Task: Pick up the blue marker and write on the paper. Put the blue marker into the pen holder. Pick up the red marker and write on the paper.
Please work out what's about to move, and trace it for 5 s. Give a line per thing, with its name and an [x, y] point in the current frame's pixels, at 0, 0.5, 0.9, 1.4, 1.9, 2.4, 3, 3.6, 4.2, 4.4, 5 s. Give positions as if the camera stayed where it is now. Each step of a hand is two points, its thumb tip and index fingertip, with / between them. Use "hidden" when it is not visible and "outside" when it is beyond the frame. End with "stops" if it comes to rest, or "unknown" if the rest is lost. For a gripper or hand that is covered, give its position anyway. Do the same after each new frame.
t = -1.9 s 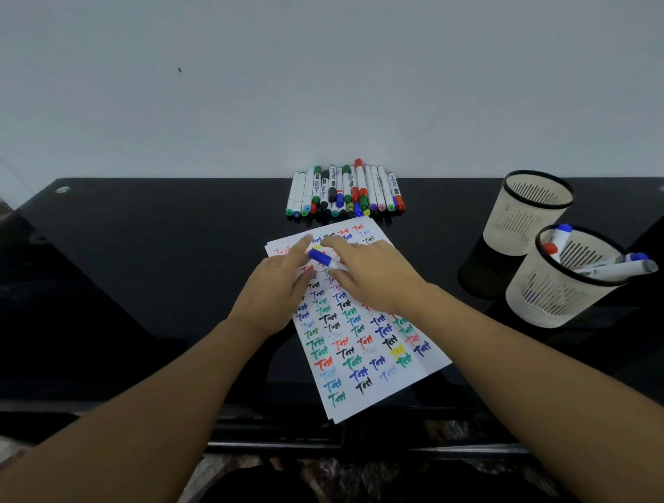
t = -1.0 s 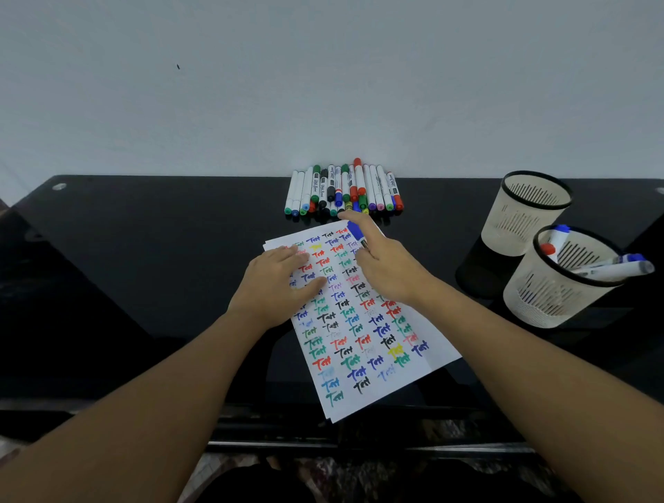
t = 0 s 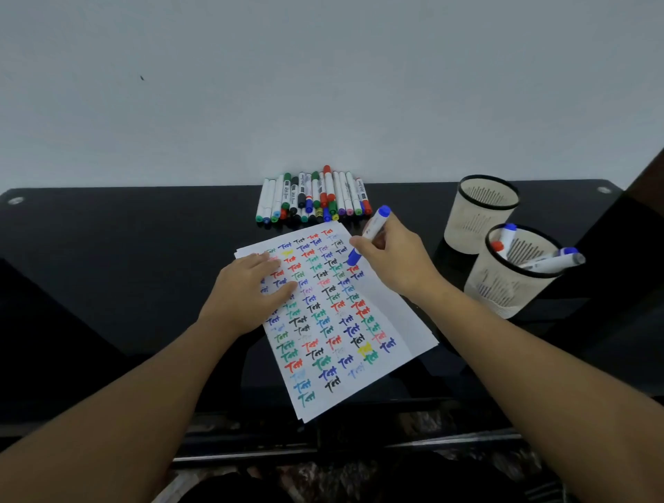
blue-capped white marker: [369, 234] [488, 184] [556, 197] [526, 226] [516, 231] [515, 238] [514, 247] stops
red-capped white marker: [363, 196] [363, 196] [363, 196] [363, 196] [363, 196] [363, 196] [363, 196] [367, 199] [393, 218] [393, 225] [341, 237]
left hand: [293, 284]/[277, 260] [302, 293]/[278, 260] [304, 298]/[282, 262] [304, 299]/[282, 262] [304, 298]/[282, 262] [303, 294]/[281, 259] [303, 289]/[283, 255] [303, 286]/[285, 254] [302, 286]/[285, 255] [302, 286]/[285, 255] [298, 282]/[280, 249]
right hand: [352, 233]/[364, 230] [473, 183]/[486, 193] [540, 195]/[557, 209] [502, 200]/[534, 200] [492, 220]/[517, 231] [421, 211]/[429, 206] [362, 231]/[362, 214] [368, 219]/[373, 208] [373, 234]/[378, 221] [392, 231]/[385, 222] [333, 236]/[331, 228]

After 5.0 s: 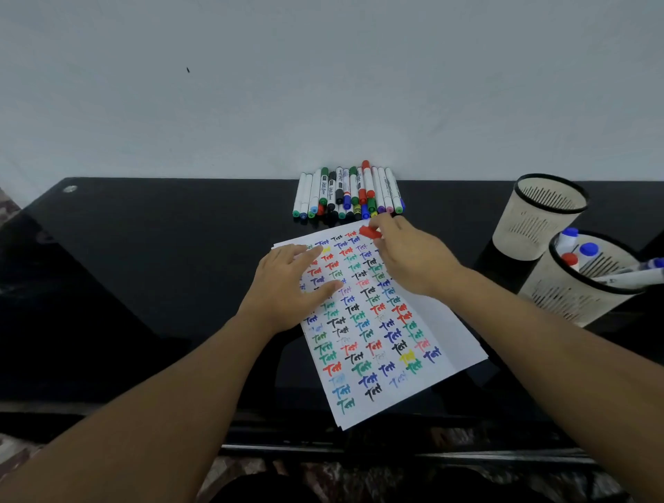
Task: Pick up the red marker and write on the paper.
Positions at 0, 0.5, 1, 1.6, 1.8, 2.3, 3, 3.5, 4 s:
red-capped white marker: [382, 236] [358, 270] [356, 264] [415, 274] [442, 249] [448, 272] stops
left hand: [337, 281]/[317, 246] [328, 274]/[323, 241] [317, 272]/[317, 258] [323, 276]/[316, 245] stops
right hand: [374, 235]/[372, 226] [340, 263]/[344, 258] [353, 261]/[353, 247] [417, 278]/[402, 257] [423, 245]/[410, 250] [419, 272]/[419, 278] [415, 277]/[414, 275] [419, 276]/[418, 277] [421, 275]/[421, 277]

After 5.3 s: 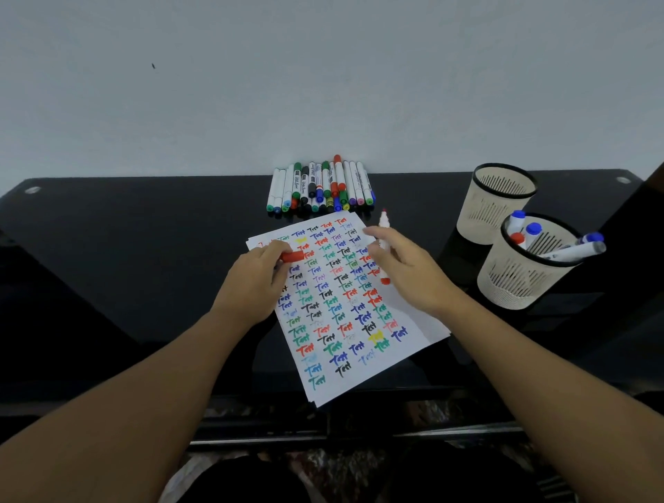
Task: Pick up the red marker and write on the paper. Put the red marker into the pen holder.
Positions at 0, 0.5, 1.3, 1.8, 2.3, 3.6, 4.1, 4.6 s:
red-capped white marker: [384, 247] [344, 254] [318, 259] [336, 245] [365, 255] [575, 184] [550, 230] [535, 230]
left hand: [287, 263]/[289, 251] [288, 260]/[289, 247] [290, 263]/[294, 245] [312, 274]/[293, 237] [315, 282]/[302, 242] [350, 305]/[340, 265] stops
right hand: [377, 244]/[363, 224] [344, 257]/[341, 247] [314, 262]/[308, 231] [333, 244]/[313, 209] [359, 261]/[343, 229] [573, 178]/[592, 193] [559, 201]/[573, 217] [511, 197]/[512, 206]

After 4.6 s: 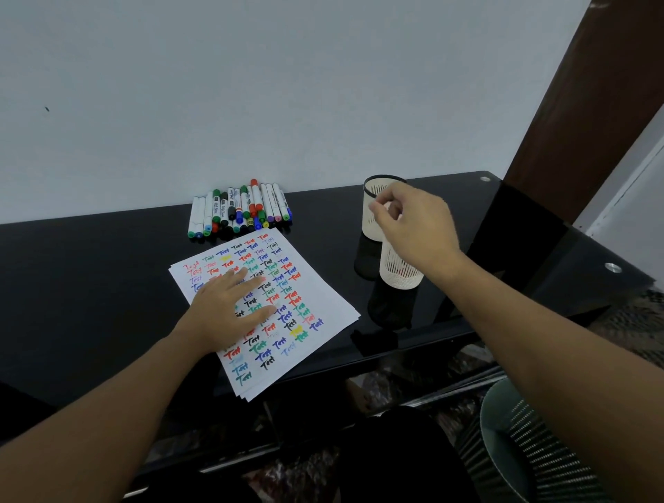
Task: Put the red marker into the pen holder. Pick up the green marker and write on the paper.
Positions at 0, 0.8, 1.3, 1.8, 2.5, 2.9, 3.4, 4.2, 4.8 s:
red-capped white marker: [407, 224] [390, 225] stops
white marker with green end: [281, 202] [281, 202] [280, 201] [287, 191] [275, 265] [273, 267] [290, 265] [329, 272] [330, 267]
left hand: [270, 308]/[262, 276] [232, 283]/[220, 268] [230, 281]/[221, 264] [228, 279]/[220, 264] [229, 281]/[216, 258] [225, 281]/[224, 262] [223, 283]/[217, 270] [240, 305]/[230, 268] [239, 306]/[236, 280]
right hand: [376, 200]/[379, 207] [295, 222]/[296, 220] [284, 219]/[281, 204] [284, 194]/[282, 184] [254, 263]/[242, 250] [237, 269]/[233, 263] [279, 253]/[262, 262] [304, 272]/[304, 272] [306, 270]/[306, 271]

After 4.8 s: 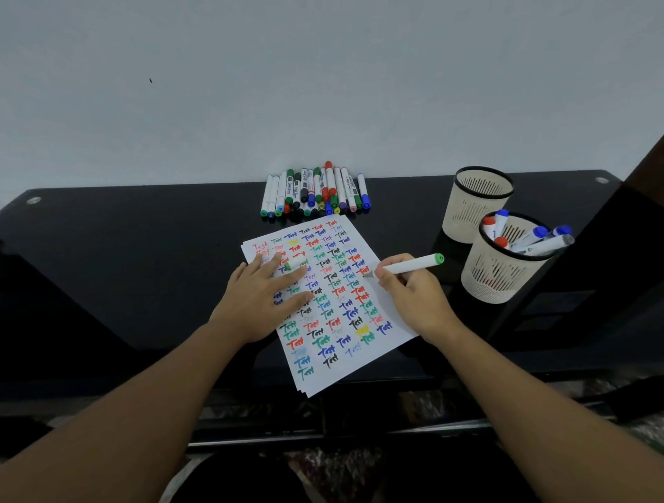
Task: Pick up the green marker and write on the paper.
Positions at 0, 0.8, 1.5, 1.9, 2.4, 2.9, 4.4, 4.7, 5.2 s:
white marker with green end: [407, 265] [411, 266] [411, 266] [409, 265] [418, 265] [383, 270] [334, 270] [339, 260] [347, 255]
left hand: [307, 295]/[305, 266] [308, 295]/[304, 267] [308, 295]/[304, 267] [308, 295]/[304, 268] [307, 295]/[304, 268] [302, 270]/[288, 253] [308, 274]/[303, 240] [309, 272]/[293, 232] [314, 276]/[302, 256]
right hand: [380, 266]/[380, 267] [385, 268]/[384, 272] [386, 267]/[384, 270] [387, 267]/[386, 268] [393, 262]/[392, 261] [387, 257]/[376, 242] [334, 271]/[319, 238] [337, 261]/[318, 231] [337, 254]/[324, 226]

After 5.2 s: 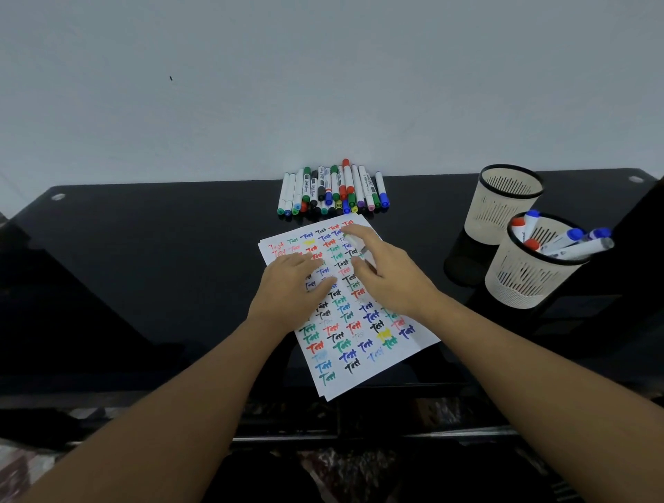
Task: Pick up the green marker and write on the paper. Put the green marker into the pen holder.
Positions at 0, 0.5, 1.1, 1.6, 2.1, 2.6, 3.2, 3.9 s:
white marker with green end: [366, 255] [383, 259] [384, 227] [433, 211] [512, 180] [577, 192] [551, 220] [537, 226]
left hand: [332, 277]/[320, 255] [342, 282]/[324, 256] [338, 280]/[324, 257] [336, 279]/[323, 258] [334, 280]/[322, 258] [332, 281]/[321, 258] [333, 280]/[322, 258] [325, 266]/[310, 241]
right hand: [357, 255]/[343, 226] [374, 244]/[350, 229] [388, 239]/[387, 238] [434, 199]/[410, 211] [502, 184]/[506, 187] [561, 199]/[573, 211] [546, 197]/[552, 203] [390, 222]/[386, 214]

